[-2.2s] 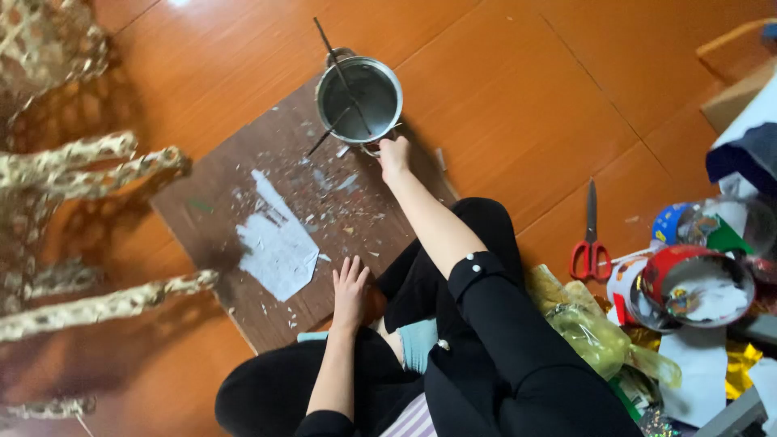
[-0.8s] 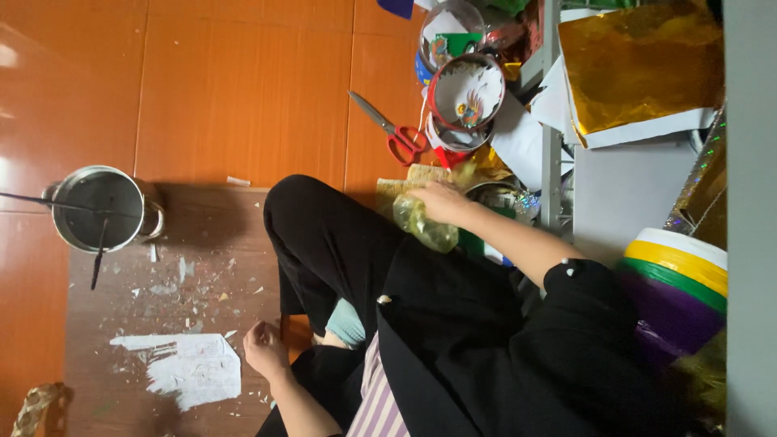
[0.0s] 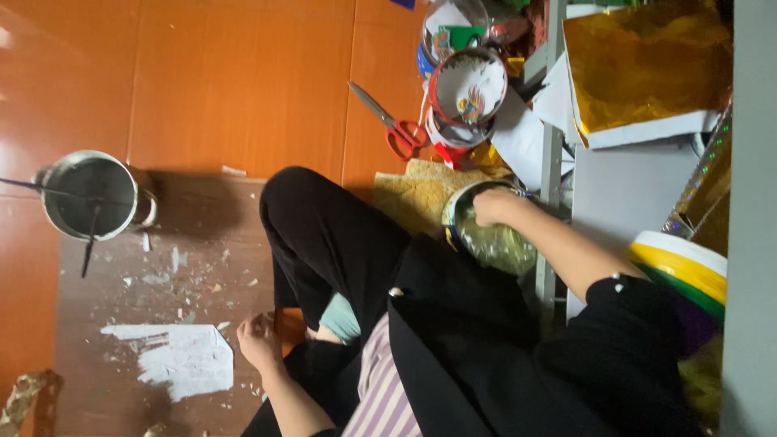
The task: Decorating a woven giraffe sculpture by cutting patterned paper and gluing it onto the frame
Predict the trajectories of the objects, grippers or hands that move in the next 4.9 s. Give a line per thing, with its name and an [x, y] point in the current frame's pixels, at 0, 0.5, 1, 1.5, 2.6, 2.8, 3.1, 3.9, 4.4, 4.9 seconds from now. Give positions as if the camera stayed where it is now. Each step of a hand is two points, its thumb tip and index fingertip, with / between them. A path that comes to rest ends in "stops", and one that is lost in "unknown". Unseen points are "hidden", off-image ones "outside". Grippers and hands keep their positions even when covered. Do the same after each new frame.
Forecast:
yellow-green plastic bag: [495, 240] [474, 234] [474, 234] [474, 234] [474, 234] [474, 234] [474, 234] [474, 234] [474, 234] hidden
left hand: [264, 314]/[263, 314] [268, 338]/[253, 318] [364, 227]/[353, 206] [360, 223]/[351, 204] [360, 219]/[351, 203] [359, 220]/[351, 203] [360, 221]/[352, 204] stops
right hand: [495, 216]/[495, 222] [427, 12]/[420, 10] outside/[396, 2] outside outside outside outside outside outside outside

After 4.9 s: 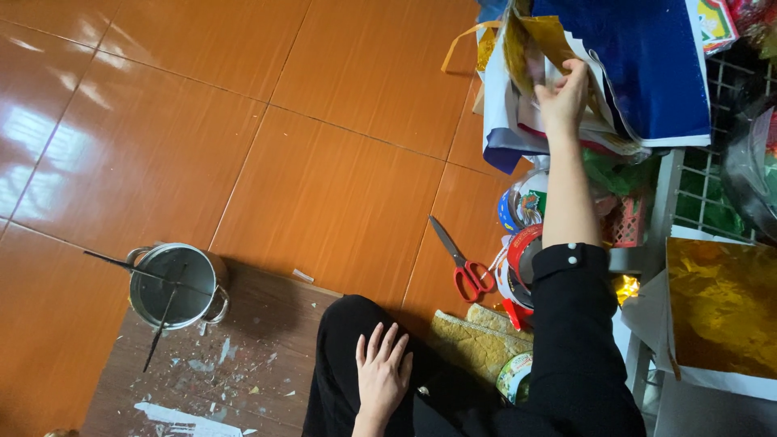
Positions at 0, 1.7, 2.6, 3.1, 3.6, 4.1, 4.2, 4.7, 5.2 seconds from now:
metal glue pot with sticks: [176, 286] [176, 286] [176, 286] [176, 286] [176, 286] [176, 286] [176, 286] [176, 286] [188, 226]
purple floral paper sheet: [534, 70] hidden [264, 349] [265, 352] [266, 352] [244, 363] [236, 368] [234, 362] [257, 375]
left hand: [411, 355]/[406, 335] outside/[317, 415] outside outside outside outside [230, 422]/outside [256, 384]/[249, 394] [255, 411]/[244, 430]

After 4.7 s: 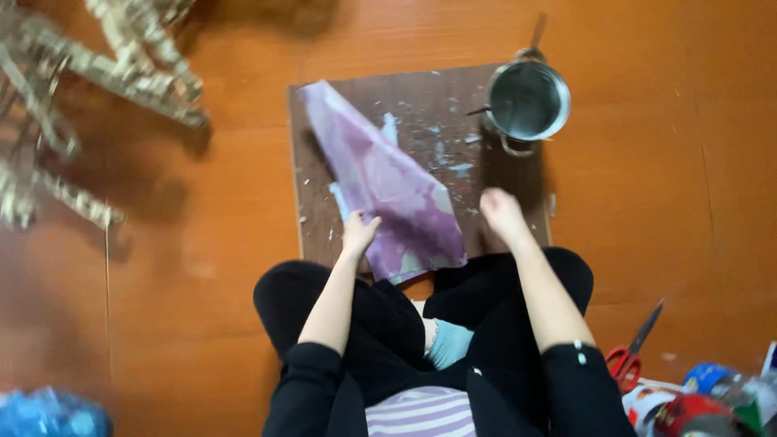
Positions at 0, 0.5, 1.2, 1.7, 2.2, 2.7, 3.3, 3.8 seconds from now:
metal glue pot with sticks: [527, 103] [538, 113] [578, 138] stops
purple floral paper sheet: [388, 188] [385, 211] [385, 217] [373, 203] [396, 185] [398, 189] [373, 148] [408, 177]
red-handled scissors: [631, 352] [631, 352] [631, 352] [631, 352] [631, 352] [631, 352] [631, 352] [632, 372]
left hand: [382, 215]/[364, 212] [364, 225]/[339, 222] [353, 232]/[350, 230] [366, 237]/[370, 230] [298, 222]/[302, 223] [314, 233]/[313, 233] [309, 228]/[295, 227] [343, 248]/[338, 256]
right hand: [483, 200]/[487, 200] [530, 155]/[532, 155] [552, 176]/[537, 182] [381, 253]/[391, 224] [498, 198]/[492, 195] [493, 215]/[492, 217] [544, 289]/[548, 271] [621, 373]/[646, 359]

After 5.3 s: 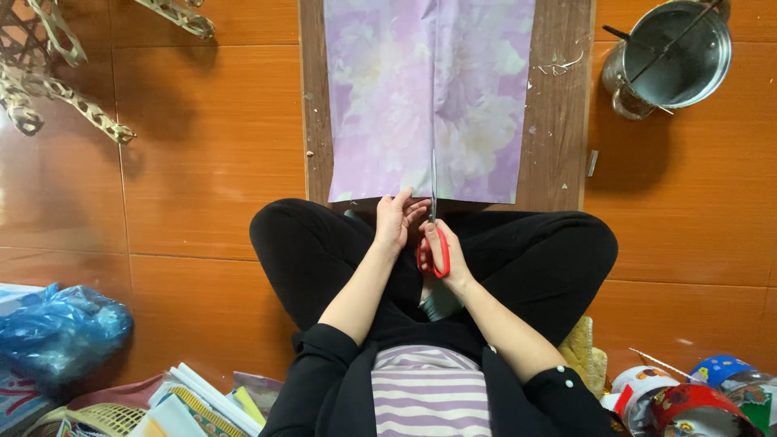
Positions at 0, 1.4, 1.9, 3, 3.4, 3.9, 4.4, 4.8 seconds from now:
purple floral paper sheet: [429, 97] [433, 103] [422, 95] [416, 94] [404, 98] [397, 95] [386, 102] [377, 108]
red-handled scissors: [433, 222] [439, 183] [437, 142] [445, 58] [436, 33] [443, 14] outside [430, 20]
left hand: [407, 188]/[398, 195] [408, 193]/[400, 200] [407, 191]/[398, 196] [405, 206]/[406, 203] stops
right hand: [431, 222]/[420, 229] [438, 174]/[429, 185] [438, 135]/[431, 151] [435, 67]/[429, 85] [434, 38]/[435, 64] [434, 18]/[441, 43] outside/[443, 23] [437, 44]/[434, 40]

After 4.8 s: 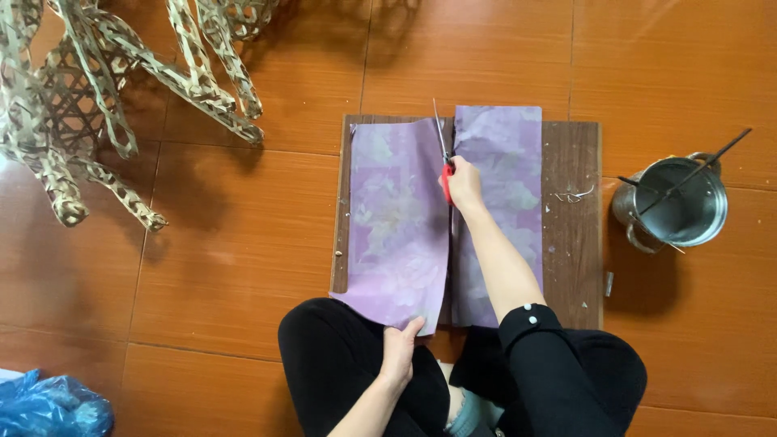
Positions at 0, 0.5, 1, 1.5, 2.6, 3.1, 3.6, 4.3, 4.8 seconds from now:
purple floral paper sheet: [396, 225] [389, 218] [485, 187] [455, 229] [447, 233] [449, 232] [450, 233] [437, 242] [408, 244]
red-handled scissors: [446, 160] [455, 204] [538, 247] [484, 294] [455, 319] [455, 306] [455, 309] [462, 269] [459, 251]
left hand: [419, 318]/[422, 317] [420, 309]/[420, 306] [390, 264]/[384, 248] [364, 240]/[352, 235] [438, 274]/[425, 279] [437, 272]/[424, 278] [446, 272]/[436, 279] [452, 282]/[440, 290] [453, 283]/[441, 292]
right hand: [448, 173]/[445, 169] [433, 222]/[449, 216] [501, 267]/[515, 259] [471, 312]/[477, 303] [458, 326]/[447, 331] [454, 310]/[448, 313] [453, 310]/[449, 314] [464, 269]/[458, 279] [454, 246]/[456, 261]

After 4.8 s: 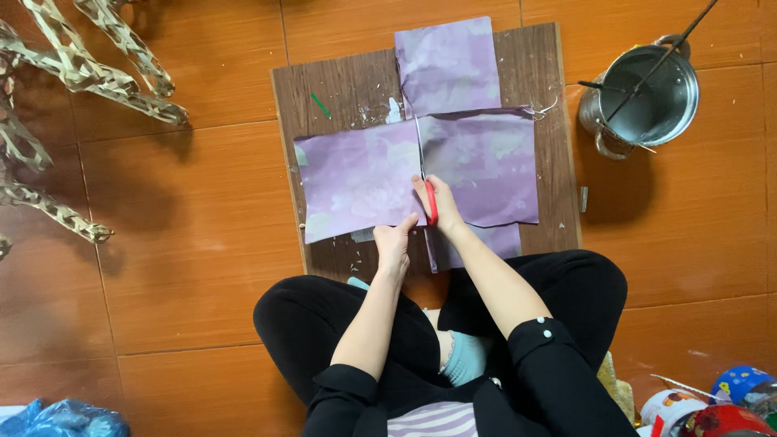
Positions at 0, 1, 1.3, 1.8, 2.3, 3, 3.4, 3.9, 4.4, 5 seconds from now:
purple floral paper sheet: [362, 180] [413, 188] [409, 188] [409, 190] [408, 196] [409, 203] [422, 202] [433, 197] [426, 200] [325, 195]
red-handled scissors: [425, 176] [496, 179] [496, 179] [496, 179] [496, 179] [496, 179] [496, 179] [496, 179] [496, 179] [502, 166]
left hand: [414, 214]/[404, 225] [414, 257]/[406, 248] [360, 209]/[356, 206] [369, 220]/[365, 223] [365, 224]/[363, 227] [403, 226]/[399, 201] [393, 227]/[389, 196] [432, 229]/[430, 228] [435, 235]/[434, 231] [334, 223]/[326, 208]
right hand: [413, 174]/[418, 189] [449, 212]/[447, 204] [445, 212]/[446, 203] [460, 192]/[470, 174] [456, 197]/[462, 172] [449, 205]/[445, 189] [466, 230]/[465, 216] [449, 227]/[451, 228] [459, 220]/[461, 217] [518, 198]/[520, 171]

